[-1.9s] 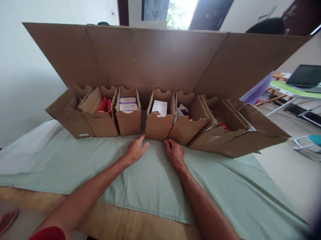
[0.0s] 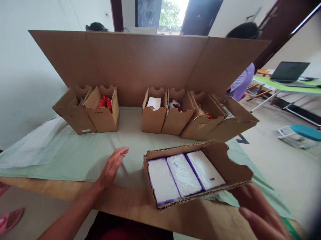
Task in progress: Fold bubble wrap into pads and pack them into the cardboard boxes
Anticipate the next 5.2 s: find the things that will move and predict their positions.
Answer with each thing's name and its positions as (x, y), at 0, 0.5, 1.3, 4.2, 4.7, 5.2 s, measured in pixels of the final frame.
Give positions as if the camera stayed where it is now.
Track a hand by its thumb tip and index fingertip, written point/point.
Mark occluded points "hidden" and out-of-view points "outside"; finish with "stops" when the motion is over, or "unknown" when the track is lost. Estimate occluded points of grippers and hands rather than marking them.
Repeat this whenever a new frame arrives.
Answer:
cardboard box with white and purple packs: (193, 173) (202, 154) (189, 143) stops
clear bubble wrap sheet: hidden hidden hidden (109, 198) (128, 189) (144, 181)
left hand: (121, 157)/(129, 150) (161, 175)/(157, 141) (153, 129)/(148, 120) (107, 177)/(108, 176) unknown
right hand: (235, 199)/(232, 173) (205, 171)/(209, 163) (228, 124)/(227, 127) (177, 174)/(173, 168) (170, 178)/(169, 162) (164, 171)/(162, 160)

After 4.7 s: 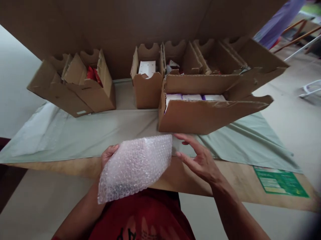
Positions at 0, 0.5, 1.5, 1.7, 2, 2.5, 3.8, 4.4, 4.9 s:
clear bubble wrap sheet: (133, 164) (149, 156) (148, 148) (148, 153) (153, 149) (148, 163) (148, 169) (130, 160) (120, 144)
right hand: (177, 150)/(175, 135) (170, 145)/(168, 134) (169, 154)/(169, 161) (171, 152)/(171, 160) (185, 145)/(187, 154) (180, 142)/(178, 141) (200, 157)/(196, 154) (158, 143)/(159, 145) (138, 129)/(133, 122)

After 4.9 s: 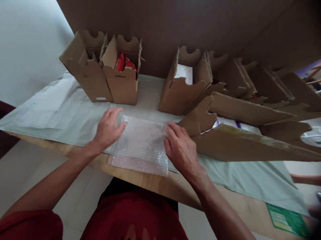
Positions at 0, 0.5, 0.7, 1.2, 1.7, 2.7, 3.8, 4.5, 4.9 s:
clear bubble wrap sheet: (141, 145) (144, 146) (144, 146) (144, 146) (149, 152) (147, 149) (151, 157) outside (266, 128)
left hand: (127, 123)/(125, 112) (143, 145)/(143, 129) (133, 142)/(131, 127) (133, 169)/(141, 152) (121, 157)/(127, 153) (124, 139)/(121, 127) (129, 143)/(125, 131) (231, 104)/(245, 108) (228, 121)/(217, 130)
right hand: (165, 134)/(160, 126) (148, 137)/(148, 126) (148, 137)/(149, 125) (174, 172)/(162, 157) (177, 163)/(169, 165) (173, 157)/(175, 148) (188, 163)/(187, 150) outside (308, 145)/(283, 143)

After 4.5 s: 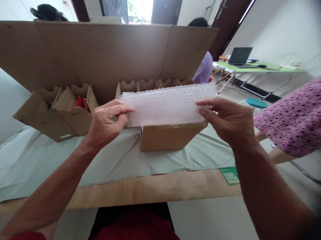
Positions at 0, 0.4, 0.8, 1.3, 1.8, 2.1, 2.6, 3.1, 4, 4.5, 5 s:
cardboard box with white and purple packs: (170, 132) (170, 132) (170, 132) (170, 132) (171, 127) (157, 141) (90, 136) (113, 126) (150, 119) (101, 134) (82, 128)
clear bubble wrap sheet: (168, 107) (171, 117) (169, 121) (169, 120) (168, 121) (153, 141) (86, 134) (108, 123) (146, 112) (96, 132) (78, 124)
left hand: (126, 113)/(136, 113) (148, 120)/(145, 128) (150, 122)/(146, 126) (134, 124)/(132, 119) (153, 143)/(140, 123) (135, 170)/(122, 150) (100, 175)/(79, 164) (104, 157)/(94, 145) (129, 137)/(122, 120) (100, 174)/(86, 161) (109, 170)/(86, 158)
right hand: (197, 109)/(194, 105) (194, 119)/(188, 122) (189, 122)/(183, 124) (207, 113)/(200, 111) unknown

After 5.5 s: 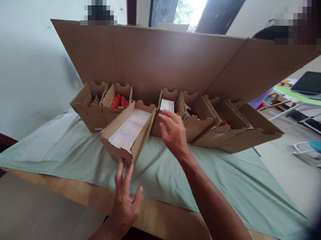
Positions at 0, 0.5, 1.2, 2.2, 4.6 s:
cardboard box with white and purple packs: (129, 132) (134, 130) (146, 110) stops
cardboard box with red packets: (117, 101) (117, 101) (117, 101) (115, 130) (216, 148)
clear bubble wrap sheet: (130, 129) (135, 125) (148, 102) stops
left hand: (136, 181)/(132, 164) (140, 175)/(138, 158) (158, 144)/(154, 127) (102, 168)/(101, 158) (59, 137)/(62, 138)
right hand: (161, 122)/(155, 111) (171, 120)/(165, 120) (168, 120)/(164, 119) (134, 141)/(130, 144) unknown

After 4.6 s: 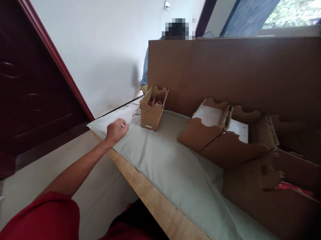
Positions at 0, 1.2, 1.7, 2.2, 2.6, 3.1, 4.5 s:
clear bubble wrap sheet: (116, 120) (186, 177) (186, 177) (206, 200) (214, 222) (213, 224) (195, 218)
left hand: (126, 125)/(127, 126) (115, 127)/(113, 126) (120, 127)/(117, 124) (182, 185)/(189, 181) (192, 217)/(200, 206) (198, 227)/(201, 211) (199, 206)/(211, 191)

